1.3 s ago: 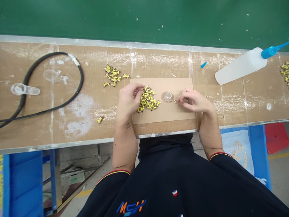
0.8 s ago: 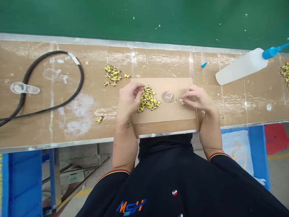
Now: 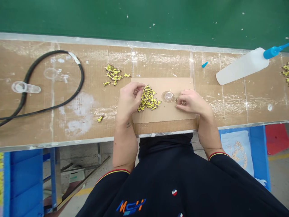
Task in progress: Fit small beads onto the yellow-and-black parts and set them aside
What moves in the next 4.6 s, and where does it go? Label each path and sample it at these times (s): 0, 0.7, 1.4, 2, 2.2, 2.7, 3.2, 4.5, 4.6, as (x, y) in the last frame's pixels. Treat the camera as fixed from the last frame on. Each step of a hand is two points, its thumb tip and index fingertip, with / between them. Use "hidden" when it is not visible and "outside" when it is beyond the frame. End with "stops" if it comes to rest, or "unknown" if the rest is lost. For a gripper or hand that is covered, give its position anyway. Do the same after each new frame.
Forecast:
right hand: (177, 105)/(181, 106) (179, 104)/(185, 104) (181, 105)/(185, 105) (182, 102)/(179, 108) (184, 102)/(182, 105) (178, 105)/(179, 106) stops

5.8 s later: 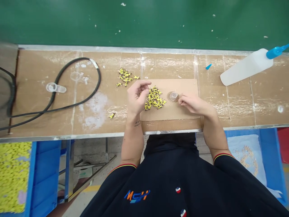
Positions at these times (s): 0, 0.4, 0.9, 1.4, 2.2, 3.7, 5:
yellow-and-black part: hidden hidden hidden hidden hidden (171, 95) (158, 89)
small beige bead: hidden (180, 100) (179, 103) (178, 102) (177, 94) (185, 97) (179, 93)
left hand: (147, 91)/(152, 85) (176, 103)/(175, 101) (178, 104)/(178, 104) (178, 103)/(177, 104) (156, 93)/(150, 89) (174, 100)/(172, 93) (162, 92)/(158, 86)
right hand: (182, 103)/(182, 108) (182, 101)/(182, 103) (177, 107)/(188, 98) (177, 103)/(178, 105) (178, 95)/(177, 96) (184, 98)/(184, 98) (179, 94)/(179, 97)

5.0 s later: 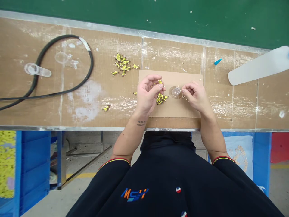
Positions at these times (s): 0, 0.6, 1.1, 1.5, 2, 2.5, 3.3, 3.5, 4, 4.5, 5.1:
yellow-and-black part: (160, 83) (161, 83) (162, 83) (164, 85) (179, 96) stops
small beige bead: (182, 89) (182, 88) (182, 88) (184, 88) (185, 95) (183, 95) hidden hidden hidden hidden hidden
left hand: (164, 87)/(160, 79) (165, 87)/(161, 80) (164, 87)/(162, 79) (167, 88)/(165, 81) (182, 100)/(179, 93) (182, 99)/(173, 95) (183, 102)/(178, 95) (182, 103)/(177, 96) (184, 102)/(178, 97) (183, 100)/(179, 96) (180, 99)/(180, 97)
right hand: (182, 91)/(182, 93) (182, 90)/(182, 93) (182, 89)/(182, 93) (184, 89)/(184, 92) (186, 99)/(185, 99) (189, 98)/(188, 98) (183, 98)/(183, 100) (182, 98)/(182, 100) (182, 96)/(182, 99) stops

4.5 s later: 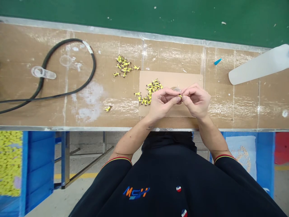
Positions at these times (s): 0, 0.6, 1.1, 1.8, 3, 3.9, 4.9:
yellow-and-black part: (180, 96) (180, 96) (179, 97) (181, 100) (93, 19) hidden hidden
bunch of yellow-and-black parts: (124, 66) (124, 66) (124, 66) (124, 66) (124, 66) (124, 66) (131, 55)
left hand: (183, 100)/(179, 96) (180, 99)/(180, 97) (181, 99)/(181, 97) (179, 103)/(180, 102) (138, 85)/(139, 80) (95, 35)/(97, 31) (136, 55)/(134, 48)
right hand: (181, 96)/(182, 100) (179, 96)/(181, 99) (179, 96)/(181, 99) (182, 104)/(185, 104) (189, 97)/(187, 93) (187, 98)/(185, 95) (189, 96)/(186, 93)

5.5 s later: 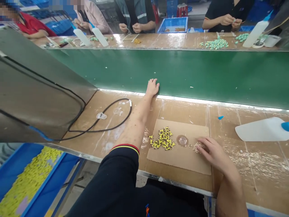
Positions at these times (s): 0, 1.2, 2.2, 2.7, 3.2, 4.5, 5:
yellow-and-black part: hidden (132, 144) hidden hidden hidden (169, 131) (175, 127)
small beige bead: hidden hidden hidden (199, 136) (187, 149) (189, 138) (189, 138)
left hand: (159, 83)/(158, 78) (131, 145)/(131, 143) (171, 127)/(168, 125) (176, 140)/(171, 137) (187, 152)/(186, 151) (172, 122)/(169, 123) (176, 123)/(174, 120)
right hand: (199, 145)/(196, 141) (200, 147)/(199, 145) (200, 143)/(200, 146) (200, 138)/(201, 139) (186, 150)/(187, 147) (190, 138)/(190, 140) (190, 138)/(191, 141)

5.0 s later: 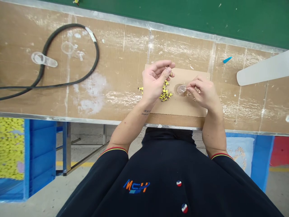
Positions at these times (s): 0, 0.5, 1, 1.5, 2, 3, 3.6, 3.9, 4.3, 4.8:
yellow-and-black part: (171, 74) (185, 86) (188, 89) (168, 70) (170, 72) (182, 82) (188, 91) (189, 91) (189, 90) (188, 89)
small beige bead: (186, 88) (196, 87) (195, 90) (188, 86) (187, 86) (195, 88) hidden hidden hidden hidden
left hand: (172, 67)/(170, 64) (187, 88)/(187, 83) (189, 92)/(188, 86) (169, 69)/(166, 65) (169, 70)/(167, 65) (182, 82)/(179, 78) (191, 95)/(187, 90) (191, 94)/(188, 90) (189, 93)/(188, 90) (188, 92)/(187, 90)
right hand: (187, 88)/(187, 91) (196, 87)/(196, 89) (194, 92)/(194, 92) (188, 86)/(189, 89) (186, 87)/(187, 89) (195, 89)/(195, 90) (191, 94)/(190, 94) (190, 93)/(190, 94) (189, 91)/(189, 93) (189, 90)/(189, 94)

